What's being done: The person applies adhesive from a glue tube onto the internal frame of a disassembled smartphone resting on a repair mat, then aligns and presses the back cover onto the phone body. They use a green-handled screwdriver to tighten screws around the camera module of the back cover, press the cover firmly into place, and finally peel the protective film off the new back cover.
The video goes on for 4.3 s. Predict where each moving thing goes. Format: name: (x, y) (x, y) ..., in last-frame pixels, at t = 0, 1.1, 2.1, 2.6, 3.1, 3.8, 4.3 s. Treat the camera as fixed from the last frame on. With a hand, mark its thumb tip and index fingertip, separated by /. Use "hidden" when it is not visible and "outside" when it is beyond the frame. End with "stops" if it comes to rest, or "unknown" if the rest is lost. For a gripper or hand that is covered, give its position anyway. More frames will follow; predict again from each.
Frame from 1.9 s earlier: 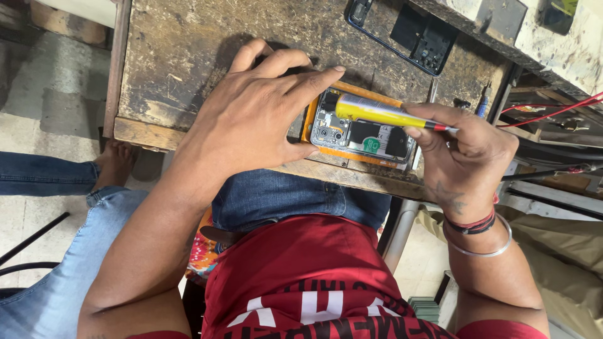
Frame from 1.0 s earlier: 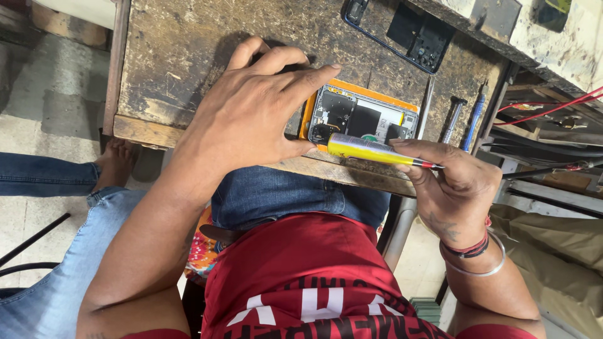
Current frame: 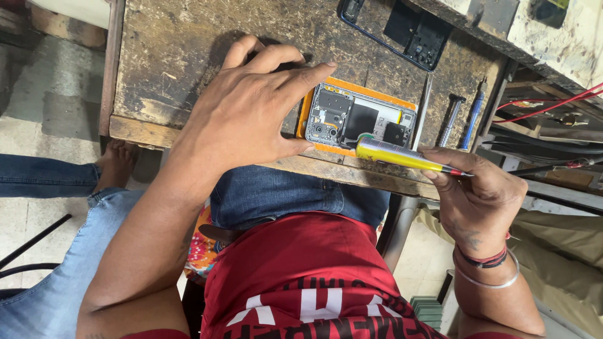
yellow and silver glue tube: (405, 158) (356, 197) (351, 196) (343, 210) (331, 244) (328, 243) (295, 289)
left hand: (305, 144)/(326, 63) (269, 202)/(280, 150) (265, 217)/(275, 167) (258, 230)/(269, 185) (257, 238)/(266, 198) (256, 239)/(265, 204) (272, 304)/(285, 285)
right hand: (429, 168)/(433, 158) (370, 204)/(376, 200) (362, 204)/(372, 200) (354, 218)/(362, 213) (342, 252)/(350, 242) (338, 254)/(344, 245) (314, 280)/(307, 266)

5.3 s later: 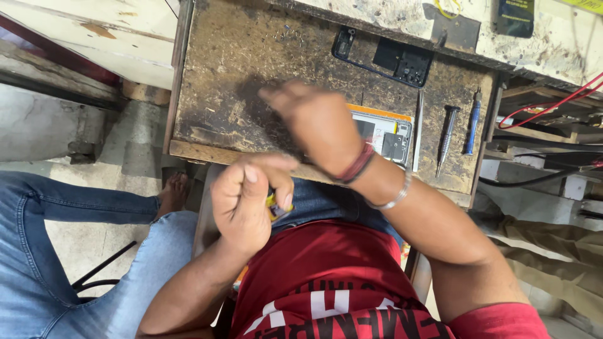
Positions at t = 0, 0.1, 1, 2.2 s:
yellow and silver glue tube: (277, 203) (274, 178) (327, 139) (251, 118)
small black glue cap: hidden hidden (348, 127) (304, 112)
left hand: (251, 170)/(285, 165) (251, 147)/(289, 131) (322, 121)/(326, 58) (332, 114)/(305, 40)
right hand: (287, 110)/(264, 89) (305, 97)/(298, 74) (351, 130)/(354, 119) (362, 139)/(370, 134)

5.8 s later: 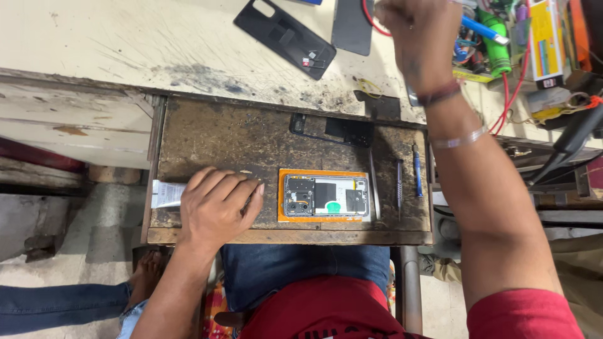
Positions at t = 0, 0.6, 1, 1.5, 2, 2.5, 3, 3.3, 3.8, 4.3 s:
disassembled smartphone body: (326, 197) (326, 197) (325, 199) (326, 198) (335, 201) (341, 213) (340, 233) (342, 245) (345, 249) (351, 247)
small SIM tray: hidden hidden (424, 197) (414, 203) (402, 214) (400, 214) (403, 215) (399, 217) (395, 223) hidden
left hand: (260, 184)/(253, 185) (327, 234)/(333, 170) (319, 224)/(328, 172) (317, 223)/(327, 173) (327, 223)/(345, 164) (334, 226)/(351, 177) (337, 277)/(362, 202) (337, 288)/(360, 218) (337, 288)/(362, 224) (339, 289)/(367, 229)
right hand: (389, 21)/(387, 18) (428, 177)/(425, 183) (431, 193)/(433, 199) (414, 204)/(421, 202) (403, 219)/(404, 207) (401, 218)/(406, 209) (421, 213)/(415, 217) (424, 213)/(410, 220) (411, 223)/(405, 226) (402, 218)/(399, 214)

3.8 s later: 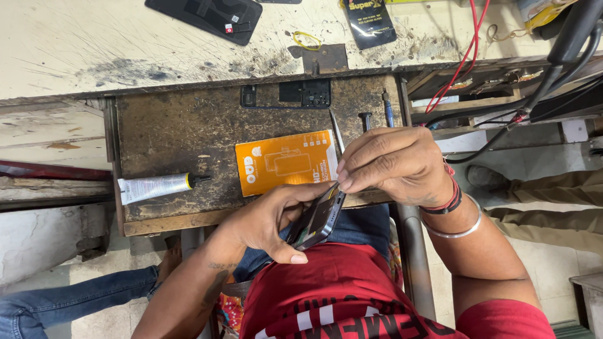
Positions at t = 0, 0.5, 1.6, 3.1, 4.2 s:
disassembled smartphone body: (316, 217) (317, 215) (304, 176) (290, 161) (290, 161)
left hand: (300, 258)/(335, 189) (297, 259)/(338, 193) (300, 216)/(302, 136) (272, 177)/(261, 148) (265, 166)/(249, 137)
right hand: (356, 182)/(349, 186) (353, 177)/(349, 174) (389, 149)/(389, 124) unknown

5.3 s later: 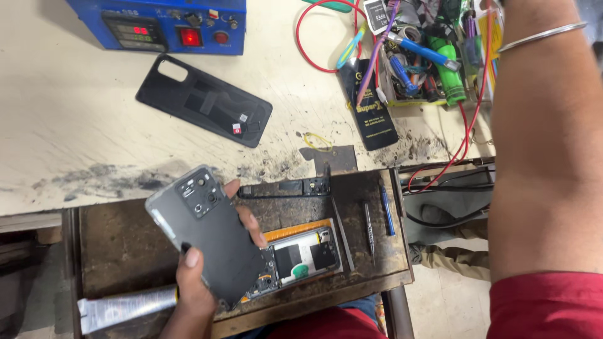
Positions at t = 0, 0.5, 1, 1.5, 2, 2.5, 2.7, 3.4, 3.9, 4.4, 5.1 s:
gray back cover with camera module: (207, 237) (203, 237) (206, 237) (222, 239) (230, 233) (238, 231) (240, 230) (259, 238) (265, 239) (228, 222) (216, 221)
green-handled screwdriver: (448, 71) (448, 71) (448, 71) (444, 58) (469, 40) (495, 39) (501, 53) (470, 258) (346, 263) (342, 264) (344, 257)
blue pen-shaped tool: (424, 53) (424, 53) (424, 53) (424, 53) (454, 58) (412, 116) stops
left hand: (196, 245)/(234, 185) (195, 242)/(230, 194) (202, 244)/(235, 199) (211, 254)/(252, 191) (220, 242)/(255, 179) (229, 241)/(262, 179) (232, 239)/(265, 180) (235, 230)/(290, 203) (219, 232)/(268, 176) (218, 224)/(232, 168) (221, 227)/(212, 166)

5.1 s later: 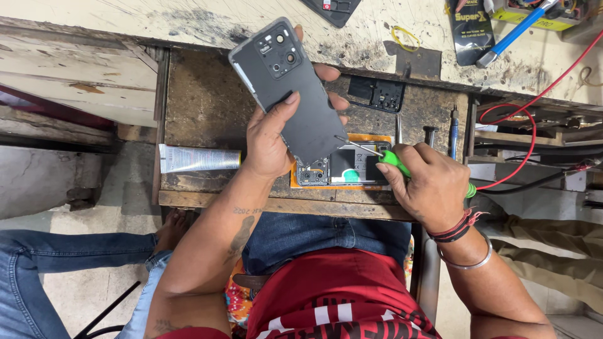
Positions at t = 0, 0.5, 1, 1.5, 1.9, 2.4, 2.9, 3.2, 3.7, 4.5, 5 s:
gray back cover with camera module: (288, 92) (298, 98) (323, 105) (328, 116) (330, 117) (330, 118) (330, 119) (331, 122) (334, 125) (339, 134) (339, 135)
green-handled screwdriver: (399, 164) (400, 160) (408, 157) (412, 154) (410, 154) (408, 154) (408, 157) (410, 153) (409, 153) (418, 145) (421, 141)
left hand: (294, 93)/(296, 40) (305, 106)/(321, 53) (331, 114)/(335, 121) (336, 123)/(341, 126) (338, 125)/(342, 127) unknown
right hand: (378, 164)/(397, 154) (380, 160)/(398, 150) (385, 162)/(405, 147) (389, 156)/(409, 140) (388, 157)/(408, 144) (387, 156)/(406, 142) (386, 158)/(404, 146) (389, 154)/(408, 143) (388, 155)/(406, 145) (398, 143)/(416, 135) (401, 139)/(419, 132)

